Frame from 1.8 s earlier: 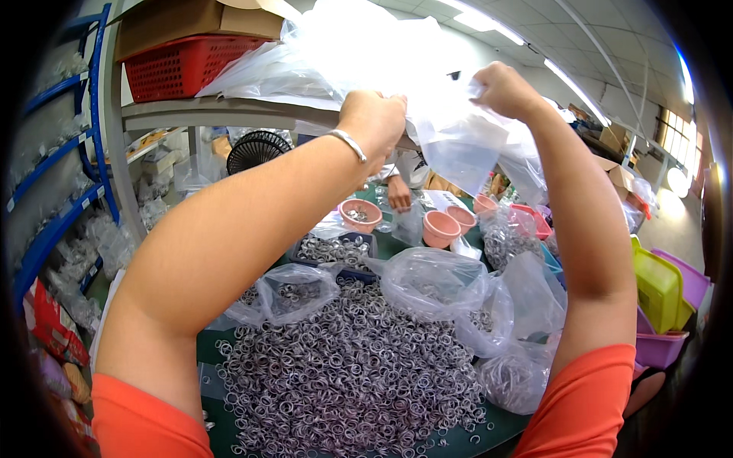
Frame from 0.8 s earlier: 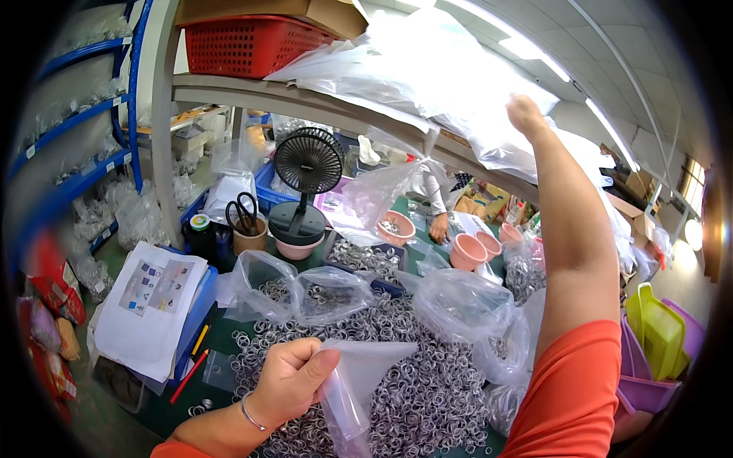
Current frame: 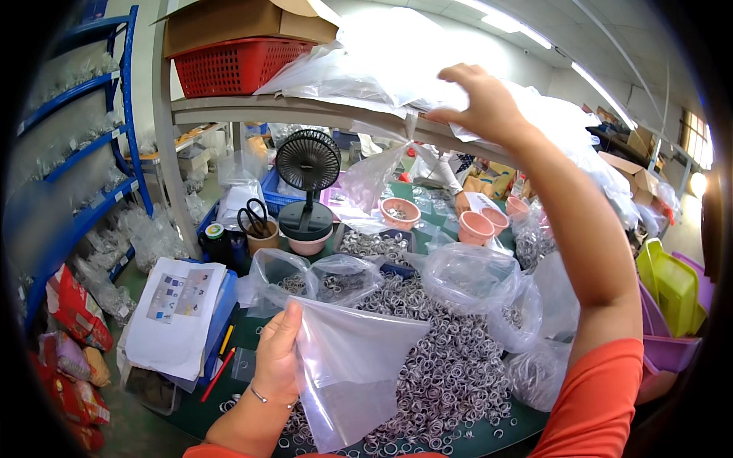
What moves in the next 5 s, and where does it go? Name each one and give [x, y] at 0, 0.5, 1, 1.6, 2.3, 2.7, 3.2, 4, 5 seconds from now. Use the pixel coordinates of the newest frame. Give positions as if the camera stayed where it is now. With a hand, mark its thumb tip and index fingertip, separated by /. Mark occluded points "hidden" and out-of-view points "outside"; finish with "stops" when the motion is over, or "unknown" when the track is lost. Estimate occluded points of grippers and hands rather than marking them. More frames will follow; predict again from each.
smooth clear zip bag: [349, 369] [335, 378] [339, 350] [358, 357] [342, 399] [342, 395] [342, 400] [316, 408] [377, 354]
crinkled clear plastic bag: hidden hidden [559, 26] [466, 360] stops
flat clear plastic bag: hidden hidden hidden [374, 259] [353, 216] [569, 23] hidden hidden hidden
left hand: [287, 303]/[316, 312] [279, 315]/[306, 324] [284, 287]/[310, 291] [337, 291]/[343, 305] [295, 375]/[294, 382] [294, 372]/[296, 377] [290, 362]/[305, 370] [231, 361]/[262, 400] [318, 365]/[323, 370]
right hand: [434, 108]/[444, 76] [468, 17]/[460, 18] [538, 53]/[532, 49] [445, 309]/[447, 286] [393, 230]/[386, 221] outside [490, 73]/[488, 56] [370, 396]/[364, 399] [429, 232]/[432, 233]

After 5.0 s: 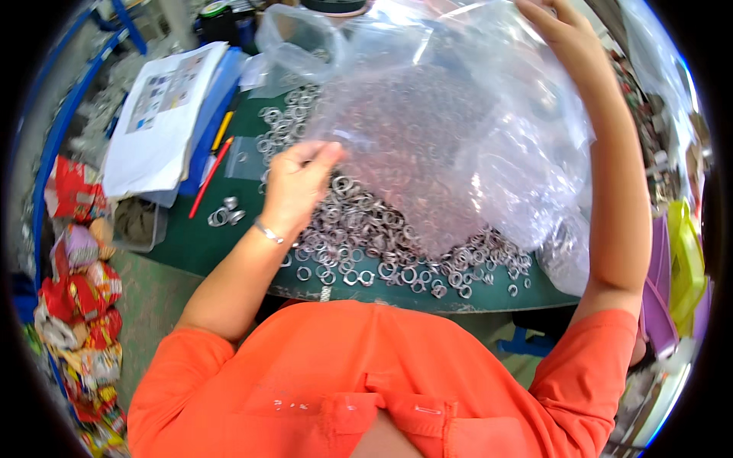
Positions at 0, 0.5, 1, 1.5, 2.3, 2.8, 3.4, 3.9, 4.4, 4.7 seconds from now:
smooth clear zip bag: [424, 132] [414, 132] [345, 133] [346, 144] [406, 71] [481, 137] [367, 204] [285, 151] [215, 72] [197, 92]
handful of silver rings: hidden hidden [318, 203] [289, 190] hidden hidden hidden hidden hidden hidden
left hand: [335, 146]/[339, 156] [341, 181]/[311, 198] [294, 142]/[362, 163] [281, 153]/[312, 150] [310, 11]/outside [481, 71]/[457, 49] [343, 270]/[343, 246] [198, 176]/[209, 146] [151, 106]/[175, 97] [139, 138]/[157, 124]
right hand: outside/[520, 2] [393, 177]/[408, 175] [325, 156]/[336, 139] [300, 178]/[302, 169] [519, 62]/[482, 54] [537, 69]/[536, 35] [470, 173]/[457, 173] [418, 72]/[374, 75] [246, 155]/[245, 125] [270, 162]/[265, 156]

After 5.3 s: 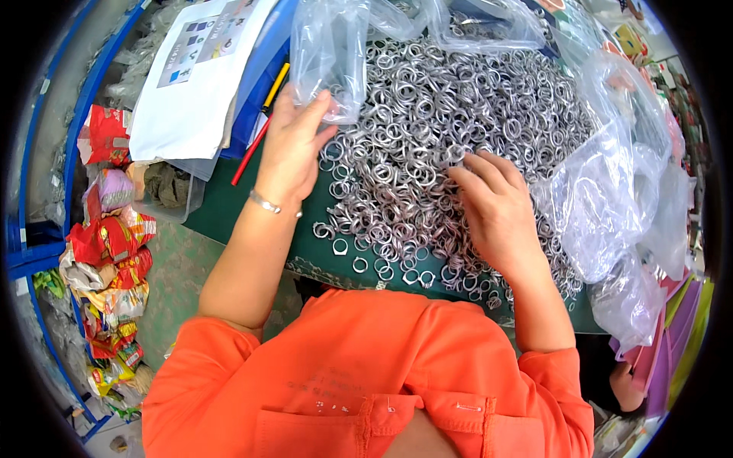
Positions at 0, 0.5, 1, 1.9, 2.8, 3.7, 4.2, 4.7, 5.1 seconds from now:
smooth clear zip bag: [329, 57] [343, 82] [343, 82] [343, 82] [343, 82] [343, 82] [307, 37] [309, 61] [309, 61]
crinkled clear plastic bag: [596, 200] [596, 200] [596, 200] [596, 200] [596, 200] [596, 200] [596, 200] [562, 207] [551, 193]
few silver rings: hidden hidden hidden [409, 194] [429, 184] [587, 231] hidden hidden hidden
left hand: [323, 90]/[316, 78] [391, 188]/[389, 168] [409, 155]/[419, 142] [410, 195]/[414, 174] [443, 186]/[445, 166] [438, 153]/[459, 100] [315, 90]/[313, 61] [519, 260]/[542, 194] [491, 194]/[505, 178]
right hand: [472, 194]/[463, 175] [441, 195]/[435, 183] [507, 233]/[513, 229] [471, 185]/[480, 184] [506, 183]/[508, 182] [610, 220]/[601, 216] [653, 182]/[659, 178] [611, 245]/[627, 220] [560, 237]/[595, 219]

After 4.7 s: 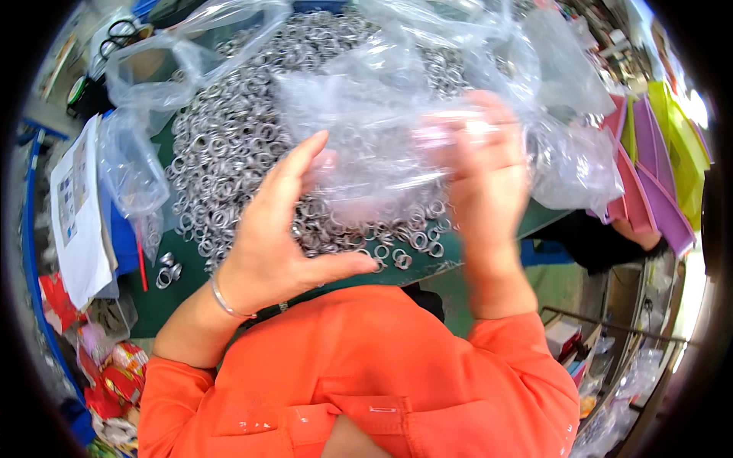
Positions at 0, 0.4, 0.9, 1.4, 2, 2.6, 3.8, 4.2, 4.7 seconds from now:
crinkled clear plastic bag: [378, 137] [319, 138] [296, 152] [262, 183] [242, 238] [246, 236] [174, 368] [167, 324] [153, 280]
small cluster of chunky silver rings: [167, 270] [167, 270] [167, 270] [167, 270] hidden hidden [174, 261] [116, 256] [165, 312]
left hand: [347, 221]/[318, 148] [272, 185]/[267, 165] [259, 207]/[249, 205] [157, 211]/[152, 199] [203, 278]/[183, 290] [157, 265]/[163, 219] [166, 416]/[166, 407] [162, 388]/[161, 380] [153, 329]/[149, 319]
right hand: [457, 134]/[469, 94] [371, 173]/[398, 125] [394, 185]/[398, 154] [370, 272]/[349, 244] [313, 212]/[303, 208] [292, 198]/[275, 161] [177, 283]/[168, 275] [70, 245]/[76, 250] [164, 180]/[174, 173]

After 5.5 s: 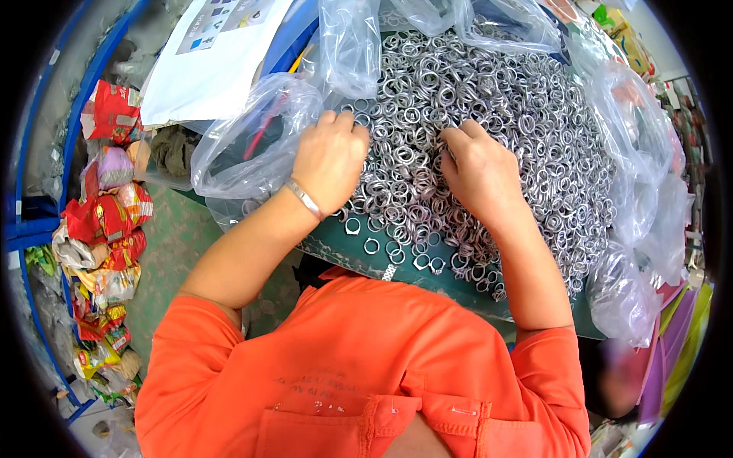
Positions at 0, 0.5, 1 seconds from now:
silver ring: hidden [405, 147] [454, 183]
tangled bunch of silver rings: [444, 143] [485, 175] [503, 205]
left hand: [343, 147]/[355, 139] [400, 150]/[398, 158] [450, 185]/[449, 173]
right hand: [455, 153]/[459, 154] [503, 176]/[502, 182] [516, 207]/[524, 206]

